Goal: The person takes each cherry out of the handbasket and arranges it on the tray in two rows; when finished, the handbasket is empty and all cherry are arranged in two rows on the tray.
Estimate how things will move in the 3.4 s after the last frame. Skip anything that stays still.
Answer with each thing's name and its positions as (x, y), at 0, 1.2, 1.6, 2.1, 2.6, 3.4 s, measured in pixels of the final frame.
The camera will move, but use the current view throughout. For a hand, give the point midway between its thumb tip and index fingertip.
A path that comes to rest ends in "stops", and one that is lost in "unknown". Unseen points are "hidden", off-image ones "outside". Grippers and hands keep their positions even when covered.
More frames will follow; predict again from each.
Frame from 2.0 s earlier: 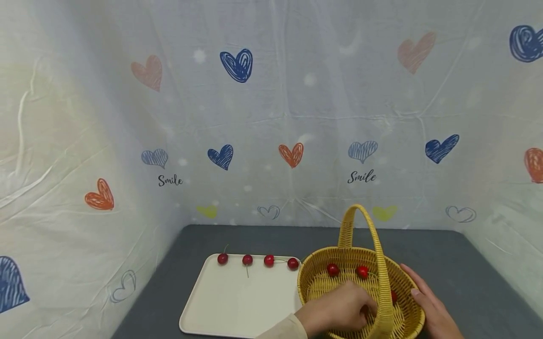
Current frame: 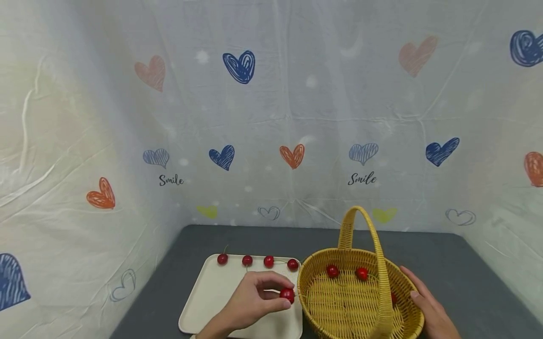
left hand: (290, 293) (282, 296) (287, 295) (280, 287) (291, 273) (378, 287)

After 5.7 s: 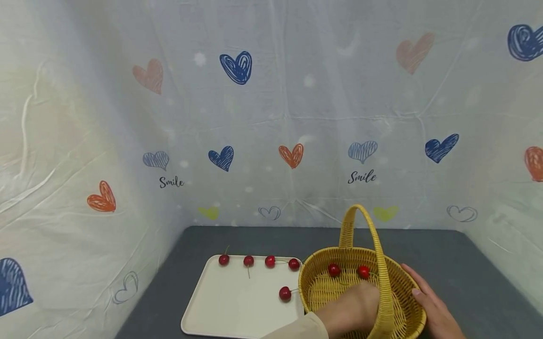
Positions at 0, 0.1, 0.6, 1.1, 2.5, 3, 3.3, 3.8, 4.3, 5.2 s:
red cherry: hidden hidden (394, 287) (358, 288) (255, 287) (261, 290) stops

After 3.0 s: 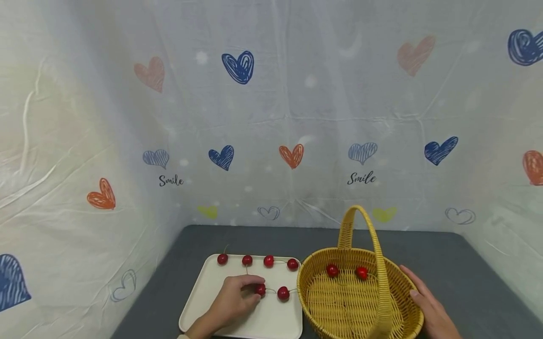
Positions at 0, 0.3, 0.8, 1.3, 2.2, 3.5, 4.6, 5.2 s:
red cherry: (333, 270) (333, 270) (333, 270) (333, 270) (335, 273) (342, 295) (254, 278) (228, 283)
left hand: (261, 291) (258, 285) (282, 276) (327, 272) (337, 275) (344, 298) (256, 278) (229, 285)

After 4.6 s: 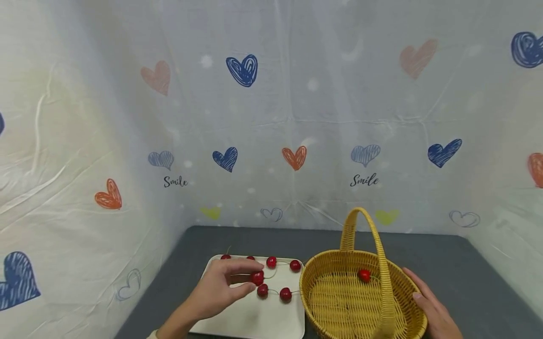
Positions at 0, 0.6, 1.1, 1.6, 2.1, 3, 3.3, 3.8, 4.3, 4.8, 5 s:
red cherry: (257, 278) (231, 283) (242, 288) stops
left hand: (259, 279) (232, 286) (242, 290) (243, 290) (241, 285) (335, 265) (359, 263) (362, 278) (358, 281) (368, 275) (368, 277)

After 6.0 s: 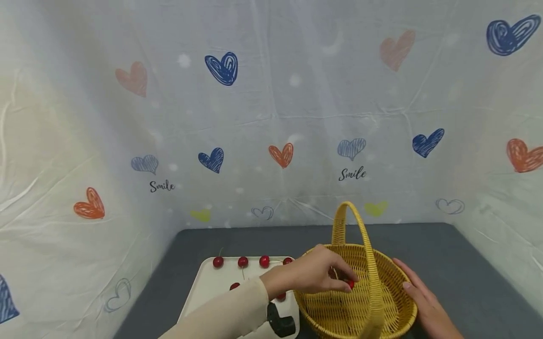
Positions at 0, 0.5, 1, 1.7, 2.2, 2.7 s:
bright red cherry: (349, 284) (282, 277) (210, 280) (206, 286) stops
left hand: (352, 286) (284, 278) (213, 284) (209, 290) stops

